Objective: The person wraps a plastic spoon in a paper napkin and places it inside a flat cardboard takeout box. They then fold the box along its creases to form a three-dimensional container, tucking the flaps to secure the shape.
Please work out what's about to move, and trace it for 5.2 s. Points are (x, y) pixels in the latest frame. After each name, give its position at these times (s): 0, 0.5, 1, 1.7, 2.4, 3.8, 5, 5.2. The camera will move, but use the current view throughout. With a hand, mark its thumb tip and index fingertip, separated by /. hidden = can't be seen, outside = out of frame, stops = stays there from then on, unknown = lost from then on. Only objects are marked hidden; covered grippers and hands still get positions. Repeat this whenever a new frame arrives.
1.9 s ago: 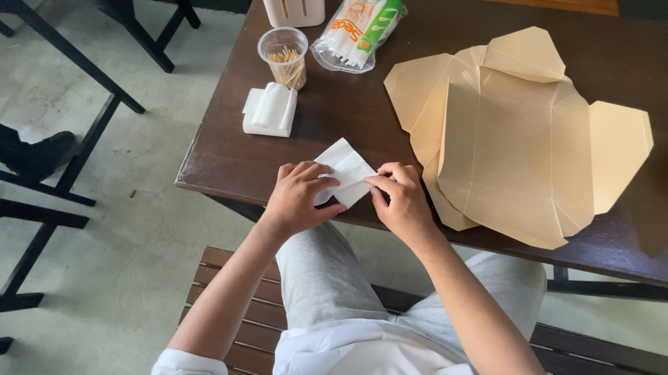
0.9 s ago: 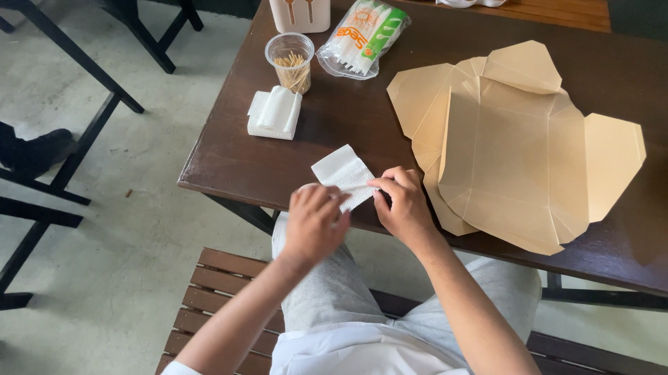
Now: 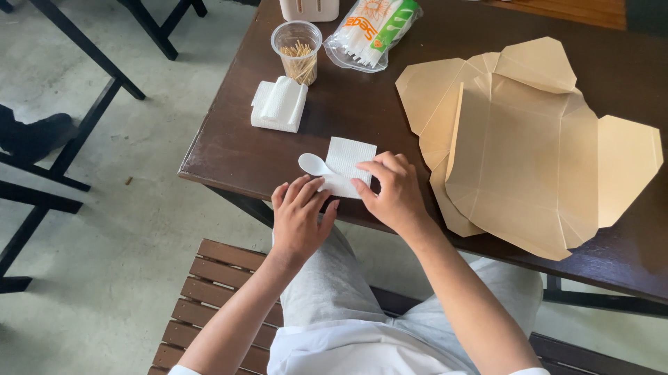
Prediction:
white plastic spoon: (331, 172) (328, 167) (347, 150) (354, 146) (381, 147) (391, 145) stops
wooden toothpick: hidden hidden (352, 169) (361, 167) hidden (372, 155) hidden hidden
left hand: (338, 201)/(328, 194) (350, 220)/(343, 194) (348, 216)/(342, 194) (354, 216)/(340, 191) (365, 193)/(346, 172) (349, 200)/(336, 182) (364, 184)/(355, 165) (367, 183)/(353, 160)
right hand: (356, 182)/(356, 171) (346, 178)/(350, 175) (366, 161)/(368, 165) (372, 161)/(374, 161) (389, 167)/(394, 164) (384, 165)/(384, 168) (396, 165)/(398, 154) (398, 166)/(399, 157)

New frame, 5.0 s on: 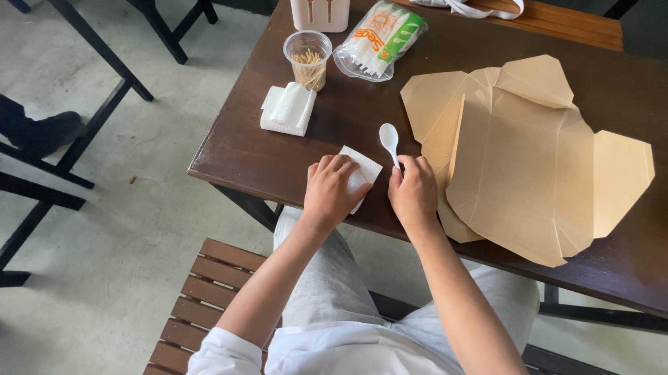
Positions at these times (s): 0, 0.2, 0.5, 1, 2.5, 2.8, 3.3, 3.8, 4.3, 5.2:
white paper napkin: (359, 175) (357, 174) (357, 173) (358, 171) (351, 168) (357, 169) (356, 179) (352, 171) (345, 170) (336, 162)
white plastic spoon: (394, 151) (391, 153) (390, 154) (390, 154) (354, 148) (352, 147) (356, 152) (360, 151) (362, 155) (366, 162)
left hand: (366, 188)/(358, 170) (369, 187)/(356, 165) (364, 185)/(356, 170) (363, 180)/(360, 165) (351, 181)/(354, 173) (353, 184)/(361, 164) (354, 194)/(357, 171) (354, 197)/(352, 181) (339, 181)/(338, 180) (338, 183)/(335, 182)
right hand: (398, 171)/(400, 160) (399, 172)/(401, 163) (399, 172)/(400, 164) (399, 172)/(401, 164) (361, 168)/(364, 164) (374, 172)/(368, 169) (387, 182)/(367, 173) (388, 155)/(356, 144) (370, 176)/(370, 174) (371, 166)/(367, 163)

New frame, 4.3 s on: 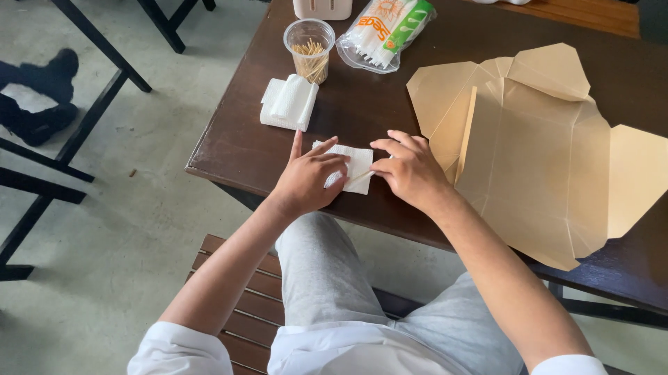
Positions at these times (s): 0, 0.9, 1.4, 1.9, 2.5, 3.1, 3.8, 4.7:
white paper napkin: (350, 167) (340, 158) (338, 158) (334, 157) stops
white plastic spoon: (368, 151) (372, 159) (357, 165) hidden hidden hidden hidden hidden
left hand: (344, 178)/(343, 178) (343, 180)/(340, 179) (323, 170)/(316, 168) (337, 185)/(336, 179) (349, 207)/(337, 179) (350, 195)/(336, 180) (341, 182)/(335, 183) (337, 177)/(333, 175)
right hand: (376, 173)/(376, 170) (377, 162)/(374, 159) (364, 162)/(363, 165) (353, 172)/(355, 172) (360, 178)/(359, 179) (355, 181)/(359, 178) (358, 177)/(360, 177) (356, 173)/(354, 174)

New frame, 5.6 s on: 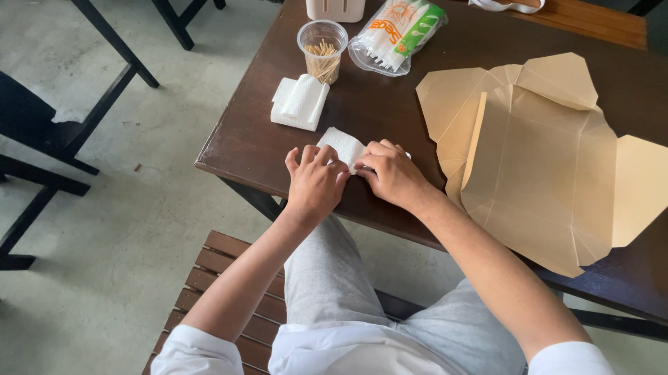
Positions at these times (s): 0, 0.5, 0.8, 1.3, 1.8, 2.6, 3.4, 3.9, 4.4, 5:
left hand: (345, 176)/(342, 176) (338, 177)/(336, 173) (338, 178)/(337, 175) (317, 159)/(322, 153) (344, 181)/(345, 167) (342, 170)/(341, 168) stops
right hand: (359, 173)/(359, 171) (354, 171)/(357, 176) (355, 171)/(357, 172) (356, 171)/(354, 173) (354, 172)/(357, 175) (355, 163)/(359, 163) (397, 156)/(393, 153) (395, 157)/(389, 154) (398, 158)/(393, 155) (364, 173)/(366, 172)

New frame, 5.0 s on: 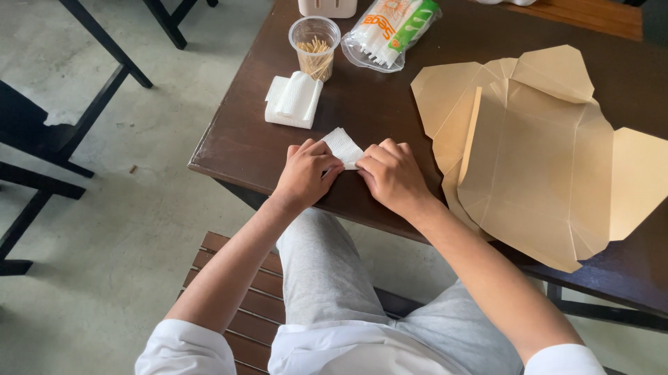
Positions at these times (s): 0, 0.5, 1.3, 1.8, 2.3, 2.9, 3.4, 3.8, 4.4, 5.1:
left hand: (340, 171)/(337, 170) (341, 167)/(338, 166) (346, 174)/(341, 165) (345, 165)/(341, 164) (341, 162)/(342, 154) (340, 161)/(337, 160) (343, 159)/(338, 156) (339, 151)/(339, 144) (340, 150)/(334, 150) (337, 149)/(333, 151)
right hand: (361, 172)/(362, 171) (357, 162)/(364, 165) (365, 165)/(368, 169) (364, 162)/(365, 166) (363, 154)/(364, 158) (359, 163)/(364, 154) (361, 152)/(367, 156) (357, 143)/(363, 142) (356, 145)/(364, 149) (357, 135)/(368, 139)

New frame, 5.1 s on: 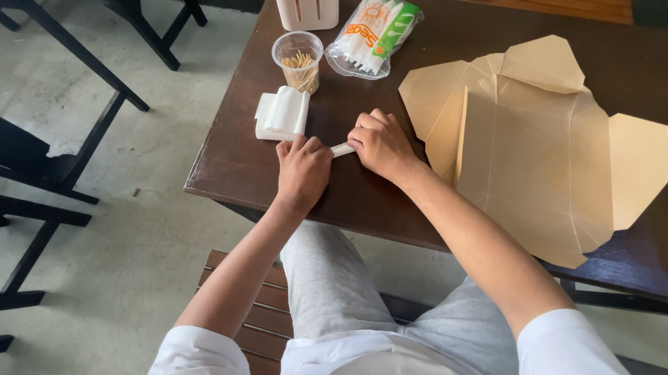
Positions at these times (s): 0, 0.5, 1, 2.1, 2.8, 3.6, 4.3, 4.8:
white paper napkin: (341, 149) (342, 151) (341, 158) (346, 180) (439, 201) (487, 236) (508, 241) (560, 164)
white plastic spoon: hidden hidden hidden hidden (458, 165) (509, 215) (531, 213) (583, 135)
left hand: (330, 160)/(326, 163) (328, 157)/(325, 160) (339, 171)/(329, 162) (344, 184)/(340, 178) (450, 203)/(441, 194) (484, 251)/(474, 231) (508, 245)/(505, 245) (498, 175)/(495, 170)
right hand: (349, 144)/(359, 148) (352, 155)/(356, 151) (353, 157)/(359, 158) (369, 166)/(366, 167) (475, 211)/(475, 211) (482, 228)/(475, 234) (513, 232)/(507, 241) (571, 154)/(565, 154)

